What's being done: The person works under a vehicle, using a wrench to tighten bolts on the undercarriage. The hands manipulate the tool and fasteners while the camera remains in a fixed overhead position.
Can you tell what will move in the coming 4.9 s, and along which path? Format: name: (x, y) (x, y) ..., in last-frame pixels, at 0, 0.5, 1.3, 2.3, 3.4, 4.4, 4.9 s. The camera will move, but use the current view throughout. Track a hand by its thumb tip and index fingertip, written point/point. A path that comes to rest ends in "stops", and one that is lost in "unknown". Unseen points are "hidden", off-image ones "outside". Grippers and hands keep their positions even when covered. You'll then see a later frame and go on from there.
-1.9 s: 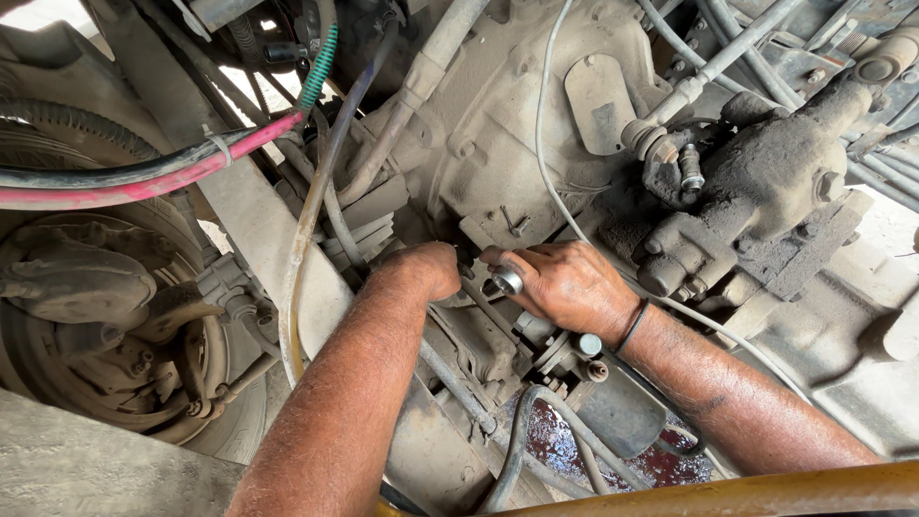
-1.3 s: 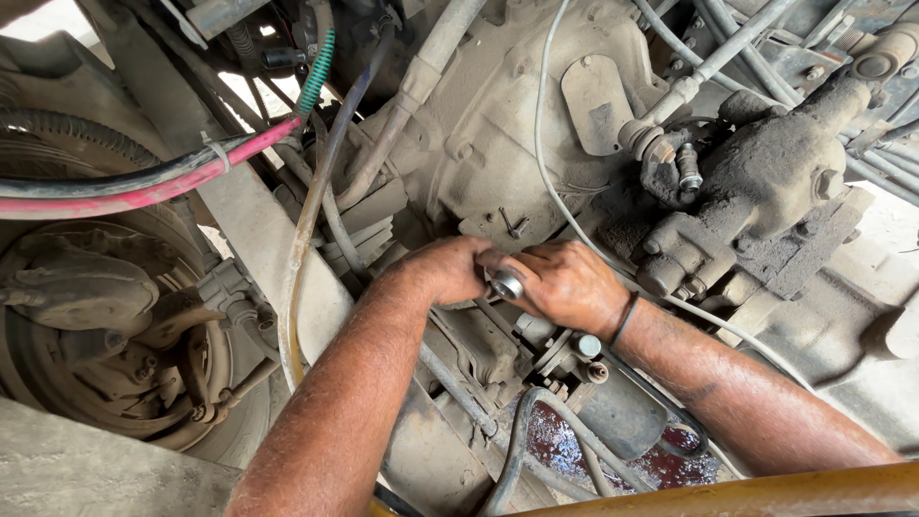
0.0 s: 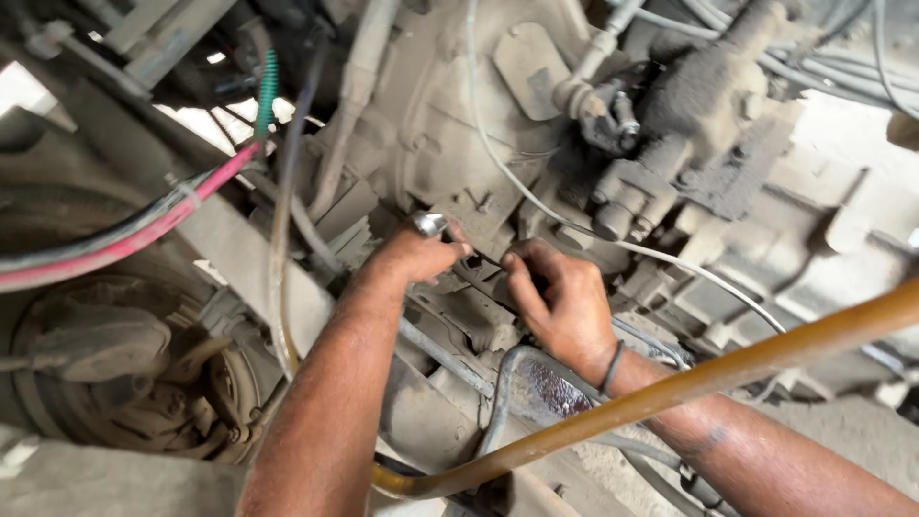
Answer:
silver offset ring wrench: (449, 244) (395, 207) (443, 259) (473, 292) (443, 252) (447, 245) (415, 224)
left hand: (463, 248)/(458, 245) (410, 190)/(419, 205) (455, 263)/(458, 255) (453, 281)/(461, 279) (465, 245)/(456, 240) (447, 216)/(445, 219) (418, 177)/(428, 209)

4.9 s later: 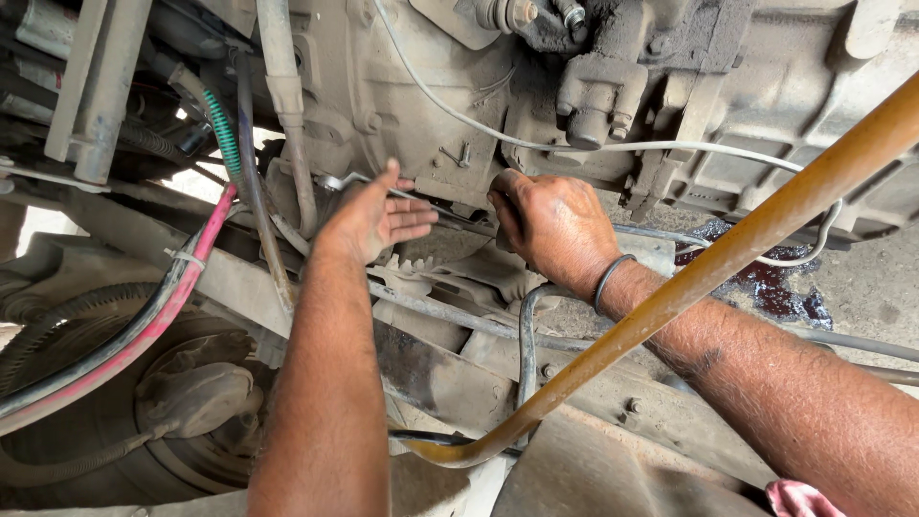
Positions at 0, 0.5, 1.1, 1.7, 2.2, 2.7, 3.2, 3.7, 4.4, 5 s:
silver offset ring wrench: (408, 201) (444, 204) (459, 217) (465, 220) (479, 226) (438, 210) (429, 204) (410, 198) (457, 188) (468, 204)
left hand: (391, 154)/(415, 182) (455, 184)/(447, 191) (484, 210)/(474, 215) (491, 218)/(483, 228) (480, 231)/(482, 216) (446, 191)/(457, 201) (426, 169)/(429, 180) (399, 158)/(413, 177) (477, 172)/(470, 180) (483, 199)/(484, 194)

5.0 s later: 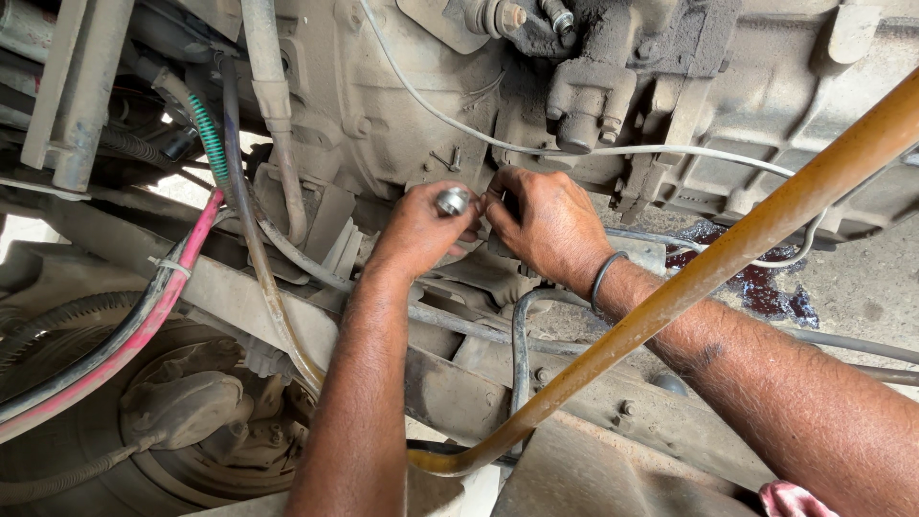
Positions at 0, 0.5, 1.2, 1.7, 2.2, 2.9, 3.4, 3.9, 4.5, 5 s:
silver offset ring wrench: (459, 208) (440, 211) (458, 213) (486, 232) (441, 211) (406, 203) (398, 205) (429, 190) (467, 203) (475, 216)
left hand: (474, 203)/(475, 198) (455, 196)/(452, 195) (472, 219)/(470, 204) (489, 242)/(495, 219) (465, 198)/(457, 205) (396, 169)/(403, 182) (369, 173)/(386, 192) (432, 166)/(427, 180) (475, 207)/(471, 195) (481, 223)/(480, 197)
right hand: (491, 206)/(500, 199) (490, 207)/(497, 200) (489, 204)/(498, 198) (500, 172)/(506, 181) (495, 184)/(507, 190) stops

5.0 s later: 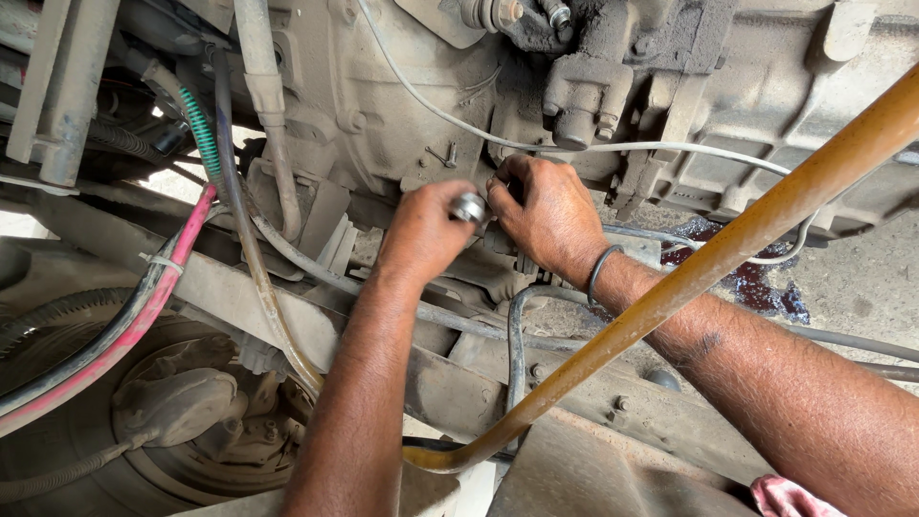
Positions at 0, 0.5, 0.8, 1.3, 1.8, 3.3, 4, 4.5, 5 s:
silver offset ring wrench: (471, 213) (434, 205) (405, 201) (402, 194) (442, 197) (413, 194) (434, 195) (392, 194) (424, 192)
left hand: (477, 220)/(476, 193) (434, 190)/(434, 191) (396, 176)/(399, 182) (386, 161)/(393, 170) (456, 179)/(456, 183) (402, 160)/(406, 167) (435, 171)/(437, 175) (374, 159)/(389, 174) (429, 165)/(427, 168)

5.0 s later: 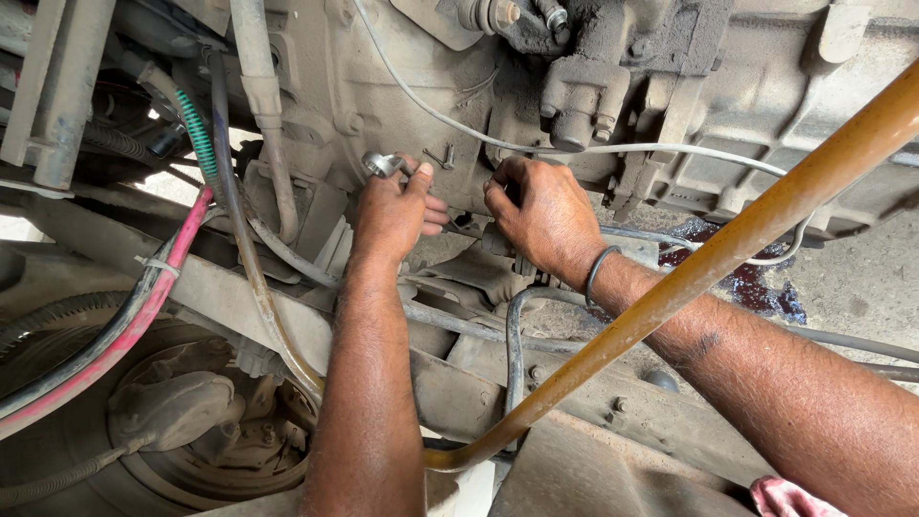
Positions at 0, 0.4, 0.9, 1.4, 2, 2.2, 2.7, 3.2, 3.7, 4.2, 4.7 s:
silver offset ring wrench: (421, 194) (446, 199) (416, 195) (406, 197) (424, 195) (440, 201) (432, 202) (402, 192) (403, 197) (414, 196) (420, 193)
left hand: (427, 167)/(424, 170) (453, 186)/(452, 183) (404, 175)/(406, 173) (389, 163)/(394, 171) (428, 167)/(426, 170) (450, 178)/(447, 181) (421, 177)/(425, 180) (386, 159)/(389, 168) (393, 170)/(399, 173) (395, 157)/(402, 169) (418, 164)/(421, 173)

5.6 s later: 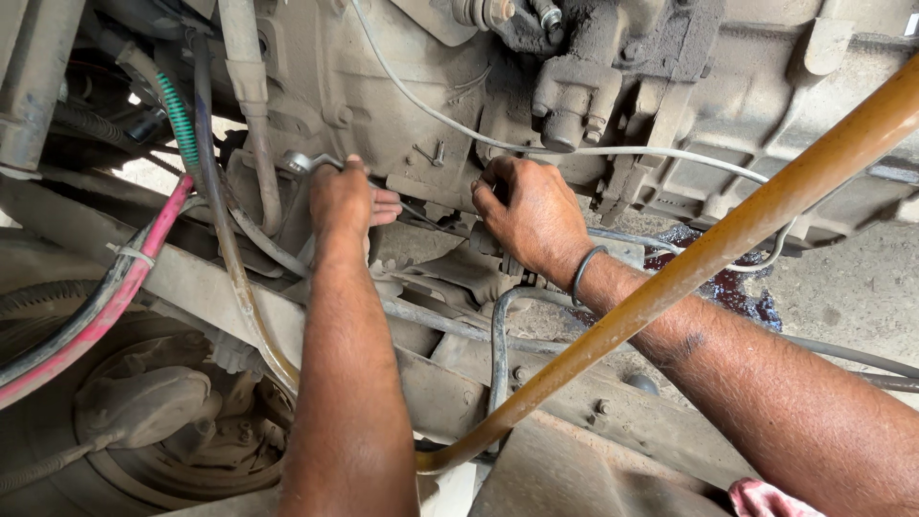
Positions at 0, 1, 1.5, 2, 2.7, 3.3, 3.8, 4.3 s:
silver offset ring wrench: (378, 190) (375, 197) (414, 187) (400, 198) (451, 215) (376, 202) (419, 196) (423, 199)
left hand: (353, 157)/(369, 174) (353, 166)/(368, 182) (414, 159)/(412, 159) (393, 174)/(396, 177) (455, 220)/(455, 210) (349, 180)/(361, 184) (415, 172)/(415, 173) (429, 182)/(428, 181)

